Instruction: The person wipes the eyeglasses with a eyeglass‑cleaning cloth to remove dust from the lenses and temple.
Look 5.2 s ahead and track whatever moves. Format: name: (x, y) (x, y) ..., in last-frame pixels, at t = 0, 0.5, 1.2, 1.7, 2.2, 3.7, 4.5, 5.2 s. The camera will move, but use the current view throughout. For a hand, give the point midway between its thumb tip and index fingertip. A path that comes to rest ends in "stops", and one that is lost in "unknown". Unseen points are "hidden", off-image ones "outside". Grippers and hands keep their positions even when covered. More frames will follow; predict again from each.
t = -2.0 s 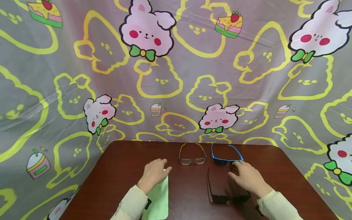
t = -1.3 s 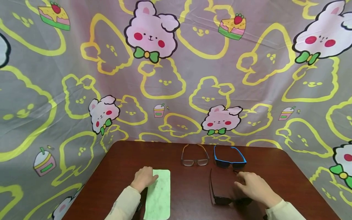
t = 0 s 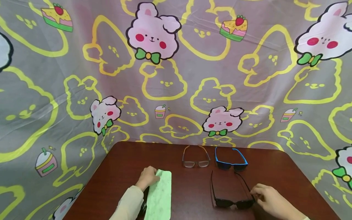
light green cleaning cloth: (160, 195) (161, 194) (161, 194) (161, 193) (161, 192) (179, 176) (180, 181) (183, 169)
black sunglasses: (234, 202) (234, 202) (233, 202) (231, 203) (228, 196) (213, 175) (207, 172) (206, 171)
left hand: (154, 177) (159, 170) (165, 181) (165, 179) (165, 178) (180, 168) (184, 171) (187, 170)
right hand: (253, 197) (252, 201) (252, 203) (250, 203) (248, 199) (233, 181) (226, 175) (226, 174)

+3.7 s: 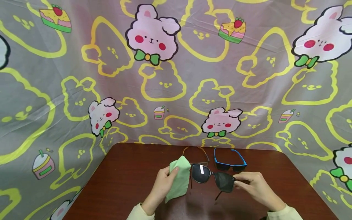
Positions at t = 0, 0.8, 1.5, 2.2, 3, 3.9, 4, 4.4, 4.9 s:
light green cleaning cloth: (179, 178) (180, 182) (184, 170) (189, 172) (191, 174) (196, 179) (196, 179) (189, 178) (187, 176)
black sunglasses: (212, 176) (206, 174) (206, 172) (206, 173) (205, 173) stops
left hand: (179, 170) (183, 173) (187, 171) (191, 175) (195, 177) (198, 185) (198, 185) (191, 181) (191, 175)
right hand: (233, 182) (226, 176) (225, 175) (226, 176) (225, 176) (226, 176) stops

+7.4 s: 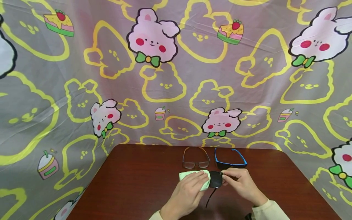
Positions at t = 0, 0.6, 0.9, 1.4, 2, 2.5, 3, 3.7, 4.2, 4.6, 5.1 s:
black sunglasses: (212, 178) (214, 179) (215, 180) (218, 180) (219, 176) (218, 174) (218, 179) (218, 176) (220, 174) (220, 174) (209, 176)
left hand: (207, 184) (209, 183) (212, 183) (216, 184) (217, 187) (218, 191) (217, 188) (218, 184) (219, 185) (218, 188) (206, 181)

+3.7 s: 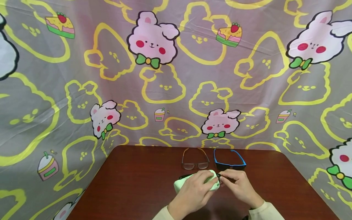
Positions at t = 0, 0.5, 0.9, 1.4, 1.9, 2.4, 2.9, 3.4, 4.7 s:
light green cleaning cloth: (194, 180) (195, 179) (195, 179) (200, 179) (187, 178) (180, 187) (185, 191) (184, 185) (190, 166)
black sunglasses: (218, 176) (219, 175) (219, 174) (209, 176) (205, 176) (207, 175) (206, 173) (205, 174) (206, 178)
left hand: (217, 184) (219, 185) (218, 188) (205, 182) (191, 172) (186, 173) (187, 168) (185, 167) (189, 174)
right hand: (219, 178) (219, 176) (220, 175) (223, 174) (225, 174) (228, 173) (228, 172) (225, 172) (223, 175)

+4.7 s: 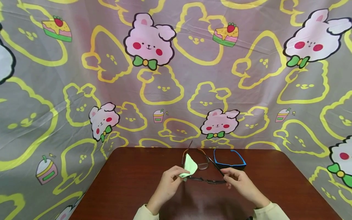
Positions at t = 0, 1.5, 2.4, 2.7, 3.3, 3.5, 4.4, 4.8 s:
light green cleaning cloth: (189, 167) (187, 167) (185, 170) (189, 171) (189, 174) (189, 175) stops

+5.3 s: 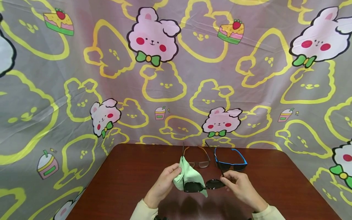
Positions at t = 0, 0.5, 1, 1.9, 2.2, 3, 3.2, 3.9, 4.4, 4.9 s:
light green cleaning cloth: (188, 175) (188, 175) (187, 174) (187, 172) (187, 172) (182, 169) (181, 169) (178, 173) (177, 175) (178, 183)
black sunglasses: (204, 185) (204, 187) (205, 189) (206, 190) (206, 190) (207, 193) (207, 192) (209, 180) (210, 175) (210, 169)
left hand: (184, 171) (183, 168) (182, 166) (182, 161) (181, 160) (179, 157) (177, 156) (174, 159) (177, 165) (182, 170)
right hand: (221, 180) (221, 182) (222, 183) (223, 184) (223, 185) (223, 186) (223, 186) (227, 178) (229, 173) (228, 172)

